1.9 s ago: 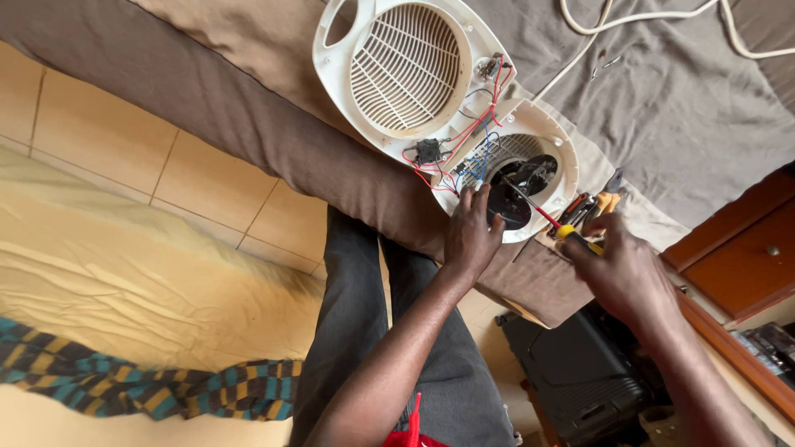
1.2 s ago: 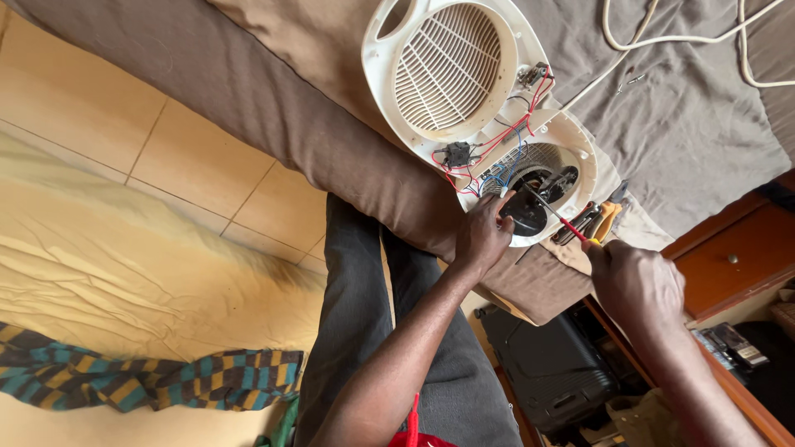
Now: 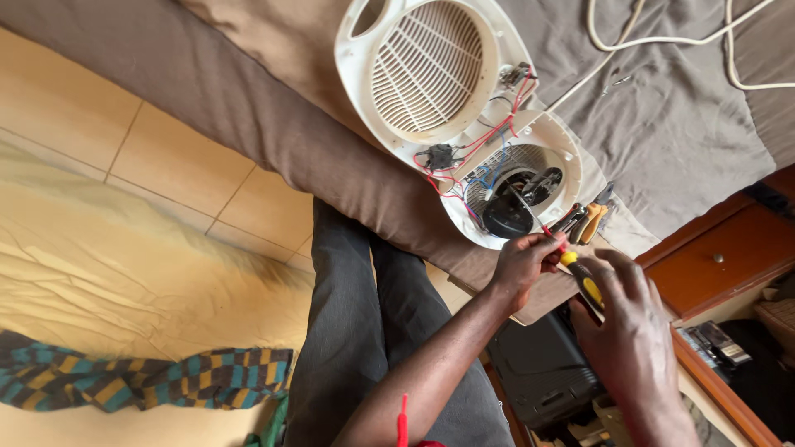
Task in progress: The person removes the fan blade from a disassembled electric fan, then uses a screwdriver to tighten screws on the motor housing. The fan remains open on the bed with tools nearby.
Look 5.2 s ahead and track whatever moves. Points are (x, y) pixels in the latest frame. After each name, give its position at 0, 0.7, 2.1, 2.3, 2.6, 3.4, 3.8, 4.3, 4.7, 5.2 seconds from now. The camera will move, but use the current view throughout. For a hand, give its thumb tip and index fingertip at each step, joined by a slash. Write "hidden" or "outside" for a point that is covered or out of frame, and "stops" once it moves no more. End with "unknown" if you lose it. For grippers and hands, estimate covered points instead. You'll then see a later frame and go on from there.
yellow and black screwdriver with red shaft: (566, 256) (556, 251) (554, 252) (556, 248) (559, 252) (550, 253) (554, 254) (558, 248) (554, 248) (569, 251)
left hand: (559, 238)/(565, 248) (538, 221)/(544, 230) (529, 209)/(532, 220) (530, 214)/(535, 220) (532, 217)/(535, 223) (528, 208)/(528, 217) (523, 208)/(526, 214) (521, 206)/(524, 212) (503, 211)/(495, 206) (519, 228)/(507, 205)
right hand: (581, 307)/(595, 266) (592, 296)/(601, 281) (587, 305)/(599, 278) (589, 293)/(599, 293) (593, 301)/(598, 280) (586, 303)/(588, 280) (588, 299)/(599, 281) (602, 291)/(604, 289) (566, 275)/(585, 262) (601, 259)/(607, 286)

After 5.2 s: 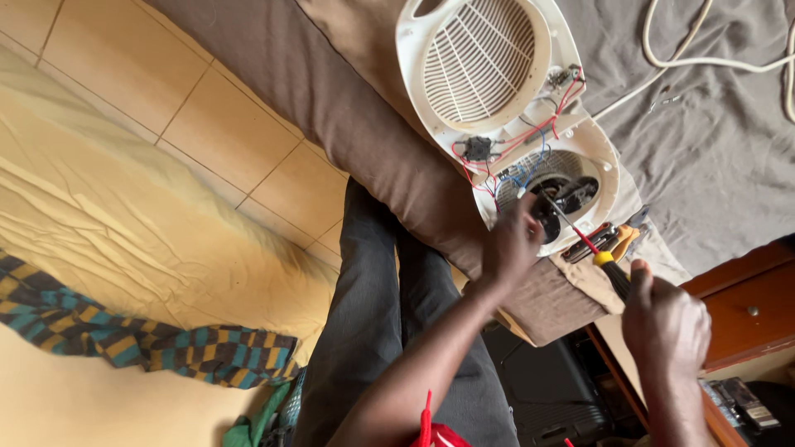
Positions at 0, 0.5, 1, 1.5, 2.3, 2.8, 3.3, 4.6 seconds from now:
yellow and black screwdriver with red shaft: (600, 256) (599, 251) (599, 266) (605, 270) (612, 263) (620, 271) (600, 264) (605, 262)
left hand: (550, 226)/(541, 201) (622, 275)/(630, 259) (611, 301)/(629, 275) (608, 297)/(624, 278) (622, 296)/(633, 276) (618, 288)/(633, 273) (609, 278)/(600, 271) (618, 275)/(617, 265)
right hand: (634, 267)/(634, 297) (627, 299)/(644, 281) (631, 296)/(638, 291) (623, 296)/(629, 301) (627, 291)/(629, 297) (635, 301)/(661, 293) (605, 299)/(621, 286) (624, 285)/(620, 292)

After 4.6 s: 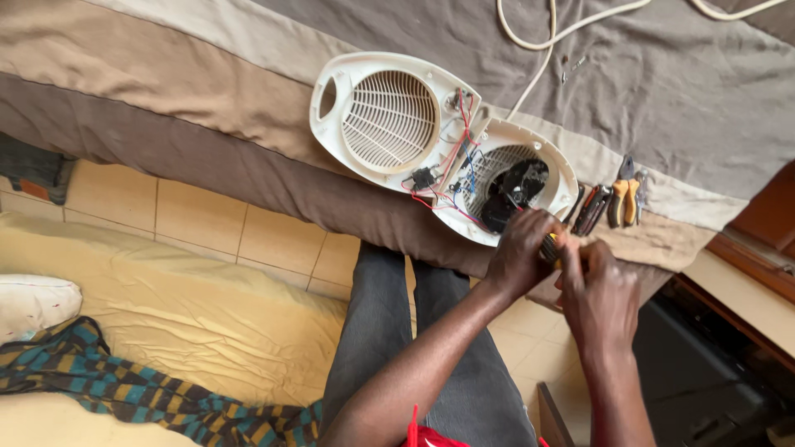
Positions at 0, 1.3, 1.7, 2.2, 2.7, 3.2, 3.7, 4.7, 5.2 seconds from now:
yellow and black screwdriver with red shaft: (539, 235) (535, 239) (526, 230) (529, 241) (524, 236) (528, 242) (524, 239) (525, 239) (526, 233)
right hand: (560, 249)/(571, 255) (553, 252)/(564, 255) (537, 257)/(563, 256) (540, 266)/(557, 252) (544, 260)/(566, 257) (538, 259)/(563, 255) (539, 265)/(551, 251) (557, 251)/(562, 254) (546, 256)/(561, 241)

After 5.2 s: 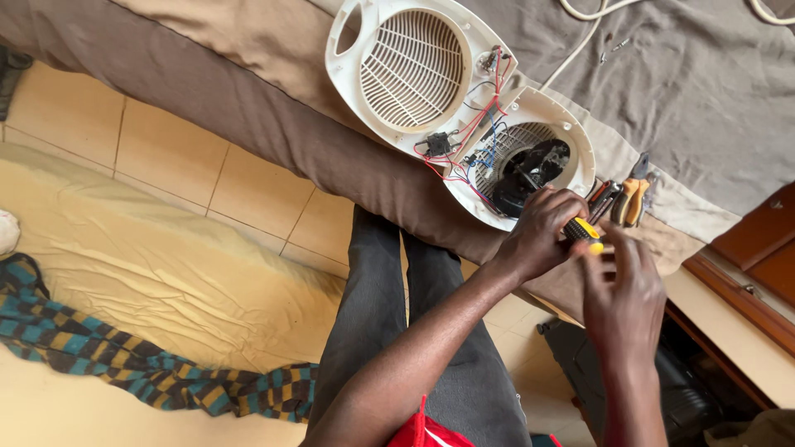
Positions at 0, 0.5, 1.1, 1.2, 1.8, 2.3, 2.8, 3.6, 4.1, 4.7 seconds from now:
yellow and black screwdriver with red shaft: (563, 217) (559, 221) (560, 218) (560, 220) (561, 220) (568, 214) (574, 218) (570, 207) (545, 208) (535, 210)
left hand: (586, 235)/(584, 220) (587, 229)/(578, 216) (591, 224)/(574, 215) (593, 222)/(572, 217) (581, 224)/(568, 217) (563, 226)/(573, 198) (588, 223)/(579, 209) (575, 213)/(573, 199) (526, 222)/(517, 195) (491, 204)/(482, 168)
right hand: (588, 245)/(603, 232) (577, 246)/(596, 235) (573, 239)/(597, 239) (573, 242)/(596, 229) (584, 243)/(595, 253) (590, 239)/(605, 223) (599, 244)/(604, 229) (579, 233)/(607, 226) (560, 227)/(553, 201) (546, 223)/(545, 214)

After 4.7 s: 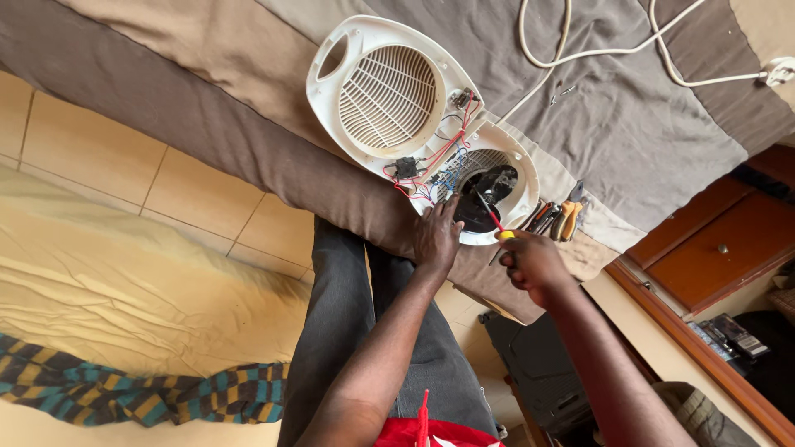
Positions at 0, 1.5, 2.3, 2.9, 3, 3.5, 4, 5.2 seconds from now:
yellow and black screwdriver with red shaft: (504, 235) (519, 230) (515, 235) (518, 236) (523, 238) (516, 238) (508, 235) (509, 230)
left hand: (464, 227)/(457, 195) (470, 221)/(463, 194) (468, 226)/(461, 199) (518, 247)/(532, 226) (523, 253)/(533, 230) (518, 246)/(523, 224) (472, 233)/(460, 196) (466, 220)/(455, 193)
right hand: (514, 247)/(512, 238) (529, 233)/(537, 235) (523, 232)/(513, 242) (532, 273)/(536, 244) (527, 263)/(538, 247) (522, 250)/(534, 249) (515, 247)/(504, 224) (512, 237)/(519, 226)

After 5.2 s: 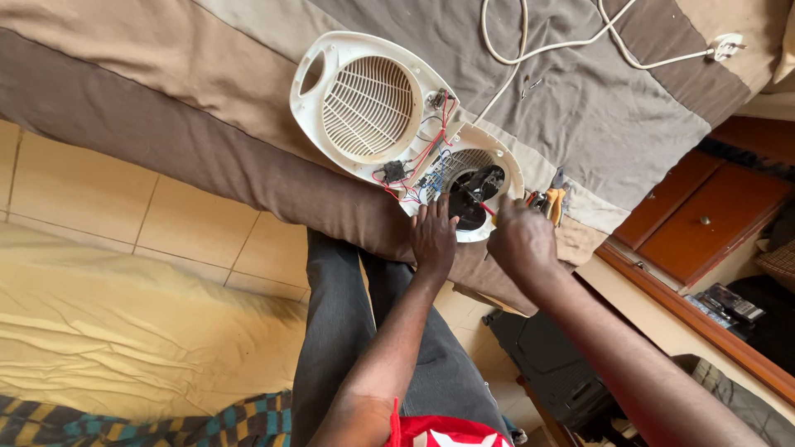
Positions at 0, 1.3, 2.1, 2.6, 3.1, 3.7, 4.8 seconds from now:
yellow and black screwdriver with red shaft: (501, 221) (519, 273) (534, 251) (528, 245) (524, 244) (522, 241) (517, 236)
left hand: (458, 217)/(445, 193) (441, 218)/(423, 192) (446, 212)/(426, 191) (444, 211)/(421, 190) (445, 211)/(418, 192) (519, 258)/(521, 232) (520, 244)/(520, 231)
right hand: (504, 227)/(509, 215) (519, 286)/(523, 276) (532, 266)/(541, 259) (528, 259)/(534, 252) (527, 254)/(531, 254) (530, 246)/(540, 248) (525, 260)/(534, 247)

